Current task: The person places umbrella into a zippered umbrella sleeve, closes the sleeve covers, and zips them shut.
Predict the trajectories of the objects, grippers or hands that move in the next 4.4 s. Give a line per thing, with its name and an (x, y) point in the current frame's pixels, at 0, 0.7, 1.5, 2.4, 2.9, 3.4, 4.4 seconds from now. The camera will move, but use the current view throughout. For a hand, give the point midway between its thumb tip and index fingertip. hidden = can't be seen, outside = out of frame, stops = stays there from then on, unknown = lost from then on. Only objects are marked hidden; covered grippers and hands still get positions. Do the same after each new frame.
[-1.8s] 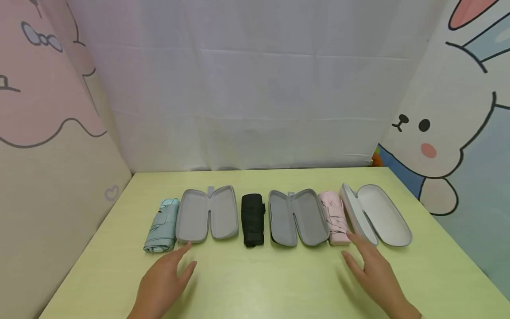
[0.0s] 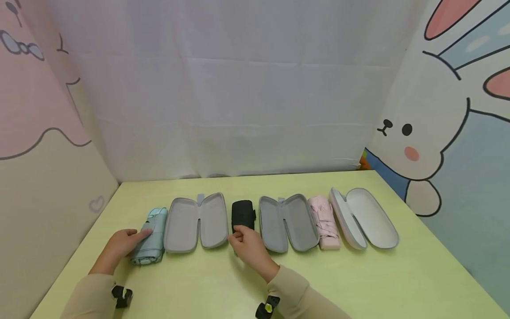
light blue folded umbrella: (151, 236) (152, 236) (148, 231) (163, 216) (177, 221) (182, 224) (182, 227)
left hand: (140, 229) (147, 235) (141, 228) (157, 216) (172, 220) (177, 224) (176, 227)

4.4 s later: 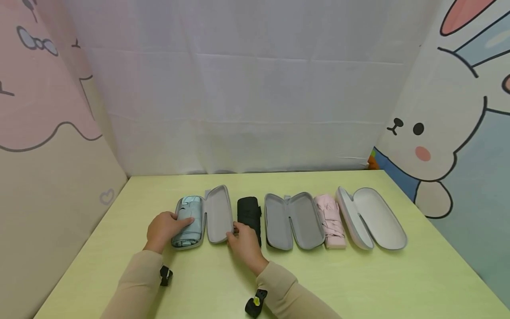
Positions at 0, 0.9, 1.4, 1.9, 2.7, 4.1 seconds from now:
mint green zippered umbrella case with gray lining: (205, 219) (203, 219) (200, 220) (195, 218) (191, 219) (191, 220)
left hand: (183, 221) (176, 216) (175, 215) (174, 215) (177, 218) (179, 223)
right hand: (228, 227) (222, 224) (214, 221) (199, 226) (182, 233) (178, 239)

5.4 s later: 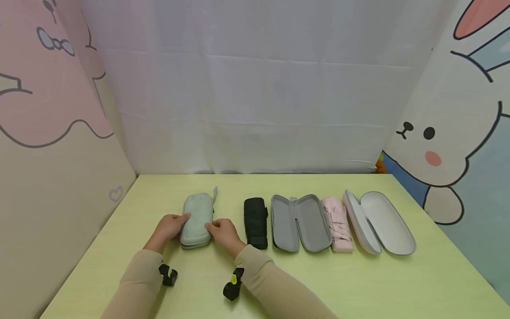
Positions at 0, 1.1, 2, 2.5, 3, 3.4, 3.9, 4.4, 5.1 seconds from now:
mint green zippered umbrella case with gray lining: (197, 221) (208, 213) (210, 218) (210, 218) (209, 218) (208, 216) (209, 215) (208, 213) (205, 212)
left hand: (185, 219) (204, 210) (205, 214) (204, 214) (203, 213) (202, 211) (202, 211) (202, 210) (197, 209)
right hand: (204, 226) (221, 217) (226, 206) (226, 206) (225, 207) (225, 209) (225, 210) (225, 211) (222, 215)

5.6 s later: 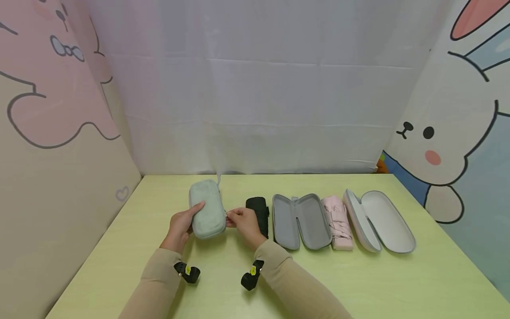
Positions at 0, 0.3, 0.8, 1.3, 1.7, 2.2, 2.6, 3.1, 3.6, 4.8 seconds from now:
mint green zippered umbrella case with gray lining: (207, 209) (206, 208) (203, 207) (200, 206) (198, 205) stops
left hand: (200, 206) (198, 206) (194, 205) stops

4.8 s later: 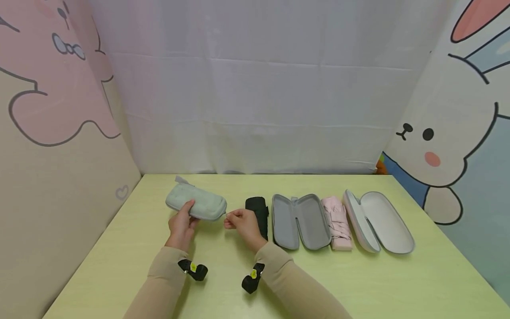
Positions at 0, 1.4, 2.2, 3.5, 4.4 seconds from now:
mint green zippered umbrella case with gray lining: (196, 202) (195, 203) (200, 202) (200, 203) (209, 202)
right hand: (225, 216) (220, 220) (232, 212) (226, 214) (236, 207)

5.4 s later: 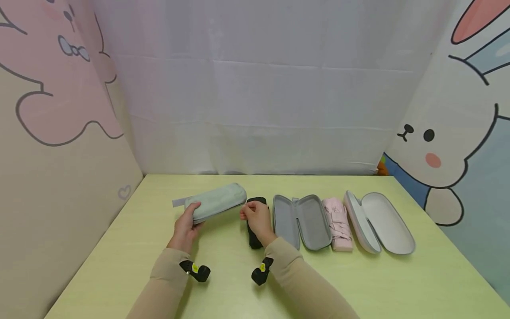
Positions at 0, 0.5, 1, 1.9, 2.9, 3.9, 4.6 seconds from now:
left hand: (196, 205) (197, 206) (198, 202) (207, 207) (209, 204) stops
right hand: (241, 207) (239, 208) (238, 206) (245, 204) (234, 208) (228, 213) (220, 216)

